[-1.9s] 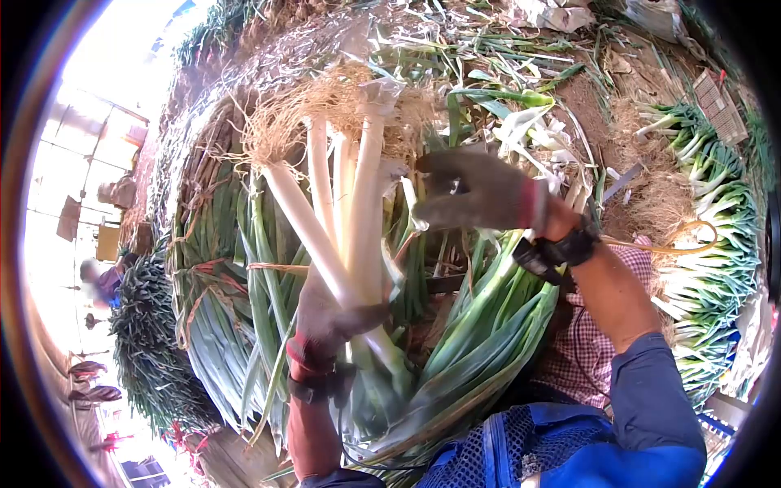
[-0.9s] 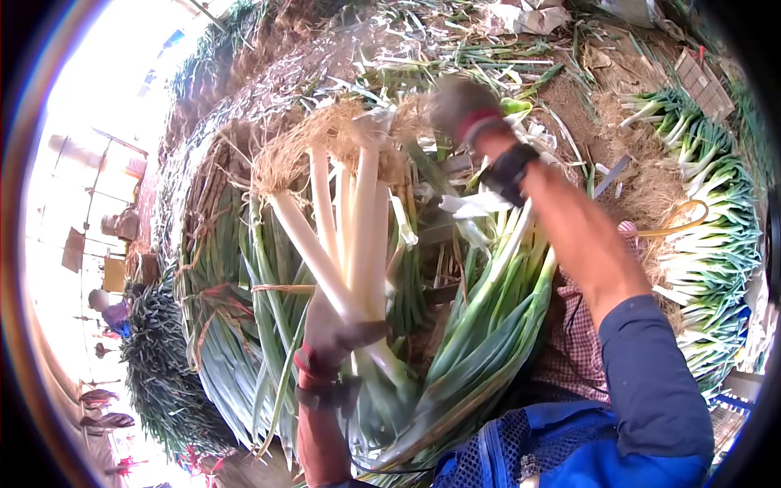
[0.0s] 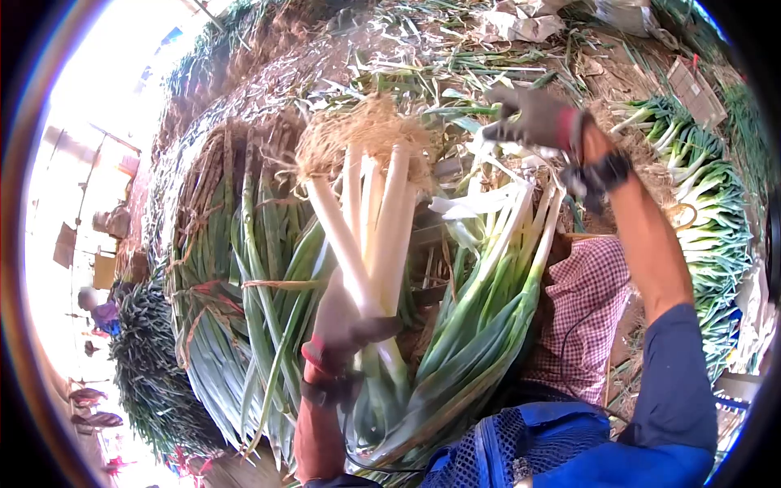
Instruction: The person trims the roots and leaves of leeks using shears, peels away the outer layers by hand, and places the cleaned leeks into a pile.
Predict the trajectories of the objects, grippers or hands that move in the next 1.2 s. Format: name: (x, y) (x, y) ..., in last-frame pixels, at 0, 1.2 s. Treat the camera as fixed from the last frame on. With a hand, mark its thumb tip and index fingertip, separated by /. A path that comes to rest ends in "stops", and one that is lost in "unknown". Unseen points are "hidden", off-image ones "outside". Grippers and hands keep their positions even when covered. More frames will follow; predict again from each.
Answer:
bunch of peeled leeks: (375, 311) (404, 332)
left hand: (400, 321)/(374, 254) (374, 315)/(387, 302)
right hand: (490, 128)/(487, 88) (419, 153)/(419, 169)

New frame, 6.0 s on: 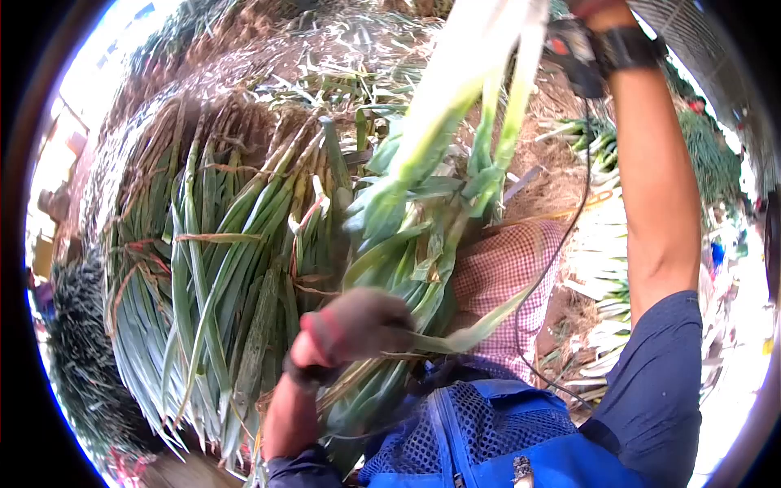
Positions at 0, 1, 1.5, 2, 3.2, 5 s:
bunch of peeled leeks: (445, 128) (538, 174) hidden hidden hidden hidden
left hand: (387, 334)/(387, 323) (390, 255)/(385, 222) unknown
right hand: outside (703, 75)/(702, 64) unknown

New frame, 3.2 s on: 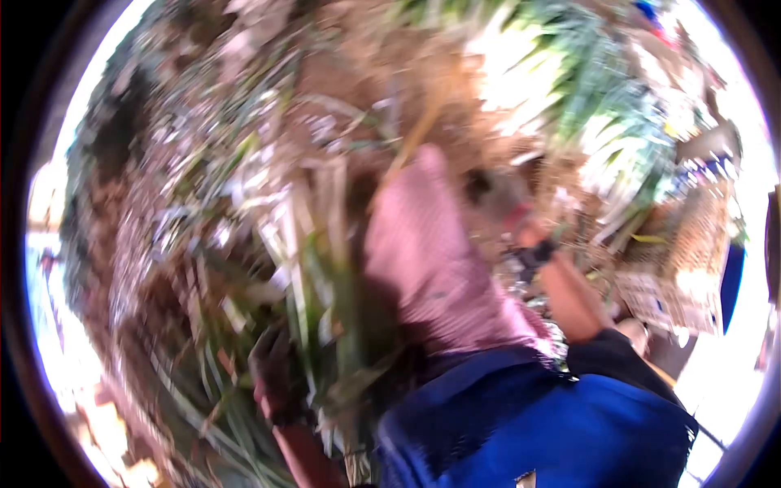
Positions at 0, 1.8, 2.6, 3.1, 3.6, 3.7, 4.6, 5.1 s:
bunch of leeks with roots: hidden (317, 289) (311, 282) (319, 288) (300, 291) (306, 290) (329, 338) (261, 408)
left hand: (283, 332)/(287, 325) (300, 279)/(292, 264) (243, 277)/(243, 276) (206, 312)/(212, 312) (281, 277)/(266, 271) (297, 281)/(274, 267) (206, 393)/(202, 387) (241, 392)/(218, 349)
right hand: (472, 190)/(470, 179) (299, 198)/(301, 200) (295, 212)/(293, 216) (297, 173)/(294, 177) (269, 208)/(263, 211) (270, 206)/(264, 207) (299, 192)/(294, 191) (206, 368)/(196, 324)

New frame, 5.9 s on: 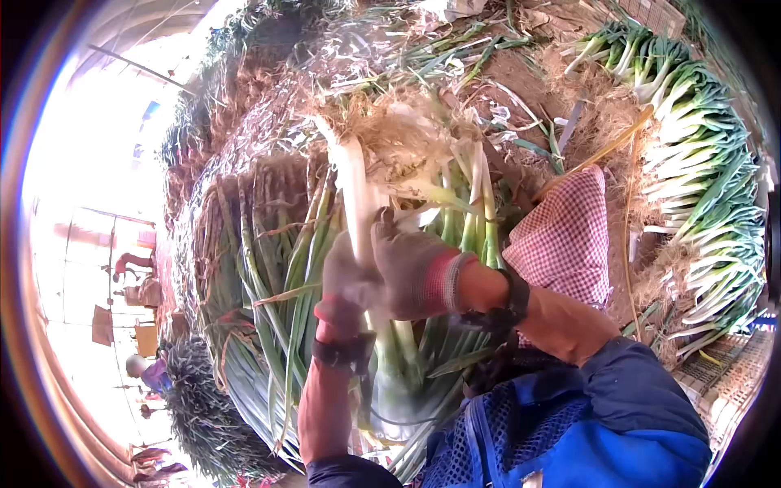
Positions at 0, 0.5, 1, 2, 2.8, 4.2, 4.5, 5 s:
bunch of leeks with roots: (381, 311) (379, 307) (370, 315) (338, 348) (369, 343) (399, 328) (411, 333) (400, 344)
left hand: (385, 241)/(378, 213) (378, 252)/(377, 231) (389, 312)/(374, 259) (341, 337)/(339, 313) (360, 328)/(350, 294) (404, 310)/(378, 290) (413, 324)/(397, 294) (398, 347)/(389, 301)
right hand: (356, 288)/(392, 226) (372, 277)/(387, 218) (339, 195)/(329, 155) (472, 231)/(453, 233) (416, 262)/(413, 259) (389, 263)/(406, 257) (391, 258)/(360, 264) (380, 271)/(374, 265)

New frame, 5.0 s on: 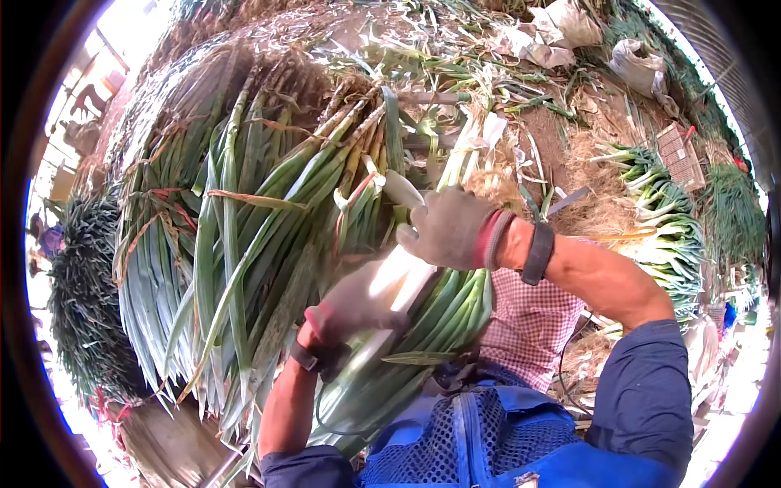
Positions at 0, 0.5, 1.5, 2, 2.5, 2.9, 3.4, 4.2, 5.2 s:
bunch of leeks with roots: (384, 317) (520, 3) (565, 93) (579, 139) (633, 276) (641, 327) (643, 361) hidden hidden
bunch of leeks with loose skins: (458, 287) (458, 287) (458, 287) (458, 287) (458, 287) (458, 287) (458, 287) (458, 287) (505, 234)
left hand: (403, 321)/(401, 266) (236, 283)/(252, 274) unknown

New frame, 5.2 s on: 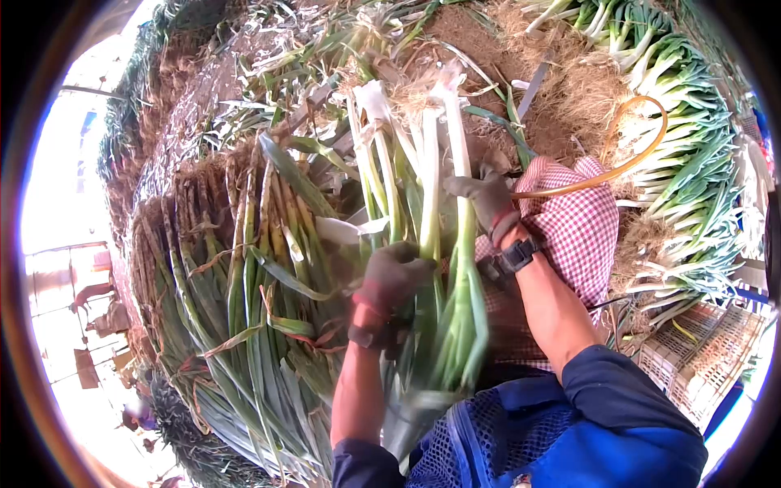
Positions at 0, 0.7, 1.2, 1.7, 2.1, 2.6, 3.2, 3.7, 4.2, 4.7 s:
bunch of leeks with loose skins: (433, 250) (428, 239) (422, 212) (403, 203) (383, 215) hidden (328, 430) (338, 398) (329, 399) (328, 448)
clump of yellow-green outer leek leaves: hidden hidden hidden hidden hidden hidden (315, 324) (338, 290) (340, 293) (466, 106)
left hand: (430, 260)/(427, 253) (396, 252)/(399, 244) (373, 188)/(363, 179) (370, 168)/(370, 158) (351, 178)/(338, 152) unknown
right hand: (446, 182)/(447, 177) (446, 180)/(436, 176) (432, 141)/(422, 143) (398, 154)/(391, 158) (382, 166)/(359, 161) unknown

